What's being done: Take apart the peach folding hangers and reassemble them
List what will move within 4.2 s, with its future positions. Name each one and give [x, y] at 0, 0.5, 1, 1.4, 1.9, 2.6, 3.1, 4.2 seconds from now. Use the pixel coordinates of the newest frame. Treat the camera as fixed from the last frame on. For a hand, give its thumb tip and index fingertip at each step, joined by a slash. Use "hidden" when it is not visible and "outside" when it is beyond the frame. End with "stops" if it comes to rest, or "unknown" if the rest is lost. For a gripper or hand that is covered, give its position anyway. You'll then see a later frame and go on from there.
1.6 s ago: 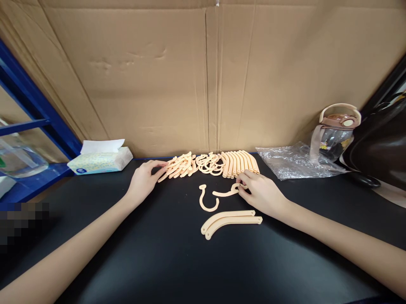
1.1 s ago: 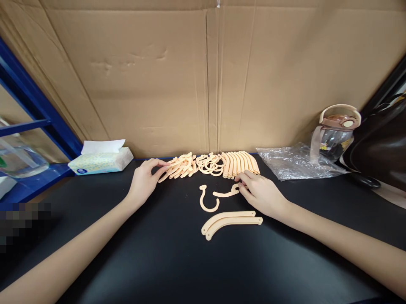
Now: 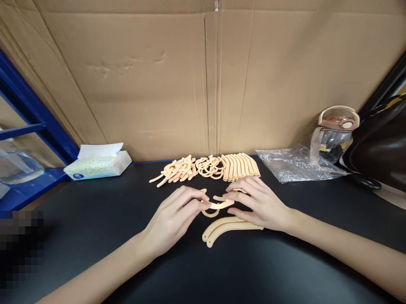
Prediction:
peach hanger hook: [205, 212] [204, 210] [200, 211] [202, 212] [202, 212] hidden hidden [195, 194]
long peach hanger arm: [232, 227] [232, 227] [232, 227] [232, 227] [232, 227] [232, 227] [232, 227] [224, 212]
long peach hanger arm: [225, 220] [225, 220] [225, 220] [225, 220] [225, 220] [225, 220] [225, 220] [220, 206]
left hand: [199, 207]/[210, 209] [202, 202]/[208, 191] [202, 202]/[205, 202] [215, 239]/[223, 202] [216, 238]/[220, 198] [215, 246]/[222, 204] [215, 250]/[223, 204] [211, 218]/[217, 207]
right hand: [230, 208]/[224, 199] [237, 200]/[233, 202] [238, 199]/[232, 201] [238, 198]/[230, 200] [240, 189]/[232, 193] [238, 192]/[231, 194] [239, 190]/[231, 192] [237, 183]/[233, 188]

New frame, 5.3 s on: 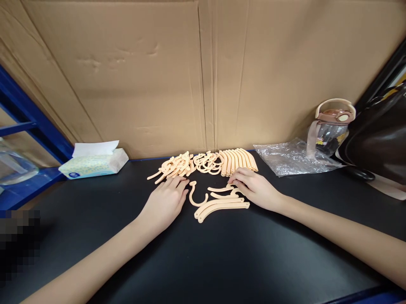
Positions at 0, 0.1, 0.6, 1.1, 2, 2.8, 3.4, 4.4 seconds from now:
peach hanger hook: [192, 198] [192, 198] [192, 198] [186, 202] [181, 204] [164, 245] hidden [202, 203]
left hand: [186, 189]/[189, 183] [186, 189]/[189, 183] [178, 191]/[193, 178] [174, 194]/[194, 190] [185, 185]/[193, 186] [194, 219]/[176, 217] [197, 193]/[191, 196] [204, 203]/[203, 198]
right hand: [236, 180]/[230, 186] [236, 180]/[230, 186] [237, 178]/[231, 182] [236, 178]/[231, 182] [235, 181]/[231, 183] [234, 181]/[231, 184] [236, 184]/[227, 184] [227, 211]/[212, 207]

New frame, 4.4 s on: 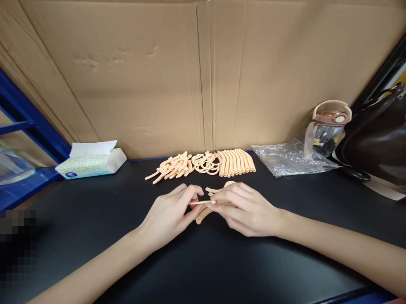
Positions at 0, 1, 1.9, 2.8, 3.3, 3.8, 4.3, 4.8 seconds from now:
peach hanger hook: [200, 203] [209, 202] [227, 169] [224, 171] [227, 170] [227, 174] stops
long peach hanger arm: [206, 213] [206, 213] [229, 229] [203, 243] [203, 207] [197, 203] stops
left hand: [201, 203]/[201, 198] [204, 205]/[206, 204] [206, 215]/[206, 217] [220, 258]/[219, 235] [199, 212]/[216, 197] [205, 206]/[212, 198] [204, 206]/[214, 202] [204, 211]/[217, 206]
right hand: [224, 211]/[210, 208] [215, 230]/[206, 214] [231, 175]/[225, 176] [226, 183]/[222, 183] [225, 185]/[225, 185] [223, 193]/[222, 193] [223, 195]/[222, 193] [224, 199]/[226, 198]

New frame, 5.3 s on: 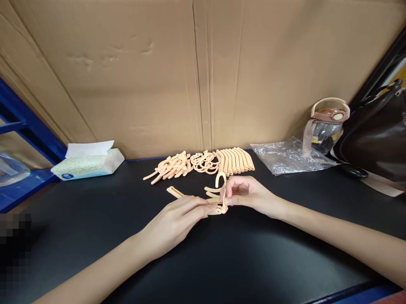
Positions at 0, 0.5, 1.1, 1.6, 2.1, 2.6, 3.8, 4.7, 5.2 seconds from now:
peach hanger hook: [224, 178] [224, 178] [231, 186] [203, 173] [198, 172] [191, 183] [208, 182] [211, 187] [212, 188]
long peach hanger arm: [195, 203] [193, 204] [190, 202] [192, 197] [176, 207] [175, 227] [181, 232] [180, 235] [181, 238]
long peach hanger arm: [216, 201] [216, 201] [216, 201] [210, 203] [219, 207] [226, 212] stops
left hand: [202, 214]/[217, 210] [198, 212]/[218, 208] [203, 206]/[210, 203] [202, 195]/[200, 187] [193, 181]/[200, 186] [205, 198]/[200, 212] [210, 203]/[214, 217] [211, 211]/[214, 219] [210, 212]/[217, 207]
right hand: [224, 202]/[231, 200] [224, 201]/[236, 196] [221, 195]/[224, 192] [219, 210]/[208, 206] [219, 209]/[214, 211] [224, 206]/[213, 208] [218, 216]/[218, 212] [217, 216]/[217, 209] [218, 217]/[221, 212]

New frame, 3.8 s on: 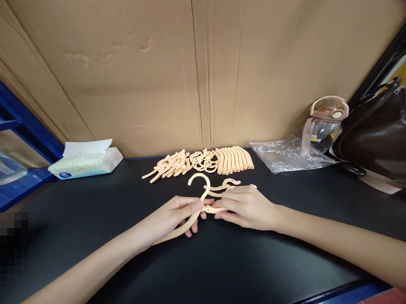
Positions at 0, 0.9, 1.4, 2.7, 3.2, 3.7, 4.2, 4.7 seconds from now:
peach hanger hook: [207, 180] [210, 185] [211, 186] [211, 185] [212, 179] [217, 186] [218, 187] [219, 189]
long peach hanger arm: [180, 231] [180, 234] [180, 236] [183, 231] [175, 229] [172, 223] stops
left hand: [209, 201]/[214, 215] [211, 209]/[213, 217] [209, 210]/[217, 205] [211, 210]/[211, 210] [211, 210]/[204, 218] [204, 216]/[201, 219] [203, 216]/[201, 220] [203, 219]/[205, 216]

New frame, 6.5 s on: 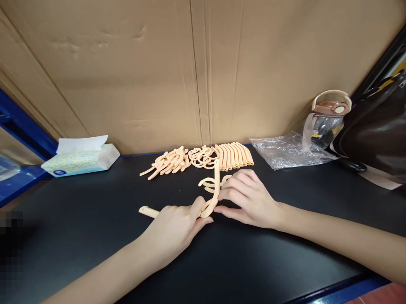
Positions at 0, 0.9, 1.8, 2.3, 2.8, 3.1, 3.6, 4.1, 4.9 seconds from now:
peach hanger hook: [213, 182] [206, 188] [204, 193] [206, 198] [209, 203] [210, 206] [221, 206] [244, 198] [246, 199]
long peach hanger arm: [173, 218] [206, 212] [208, 210] [209, 212] [211, 216] [213, 216] [223, 214] [249, 208] [251, 208]
long peach hanger arm: [216, 189] [215, 185] [213, 192] [213, 195] [216, 199] [218, 200] [225, 199] [240, 192] [241, 193]
short peach hanger clip piece: [222, 191] [222, 191] [222, 191] [222, 191] [222, 191] [222, 191] [222, 191] [223, 194] [212, 196]
left hand: [206, 216]/[199, 218] [207, 215]/[209, 207] [205, 212]/[205, 209] [208, 213]/[205, 213] [210, 218]/[208, 216] [209, 217]/[212, 214] [209, 219]/[221, 213] [208, 219]/[218, 213] [204, 208]/[205, 205]
right hand: [216, 207]/[218, 200] [216, 199]/[220, 197] [218, 200]/[212, 195] [217, 201]/[210, 196] [221, 200]/[216, 201] [220, 200]/[218, 202] [231, 198]/[237, 205] [251, 184]/[258, 192] [254, 183]/[259, 192]

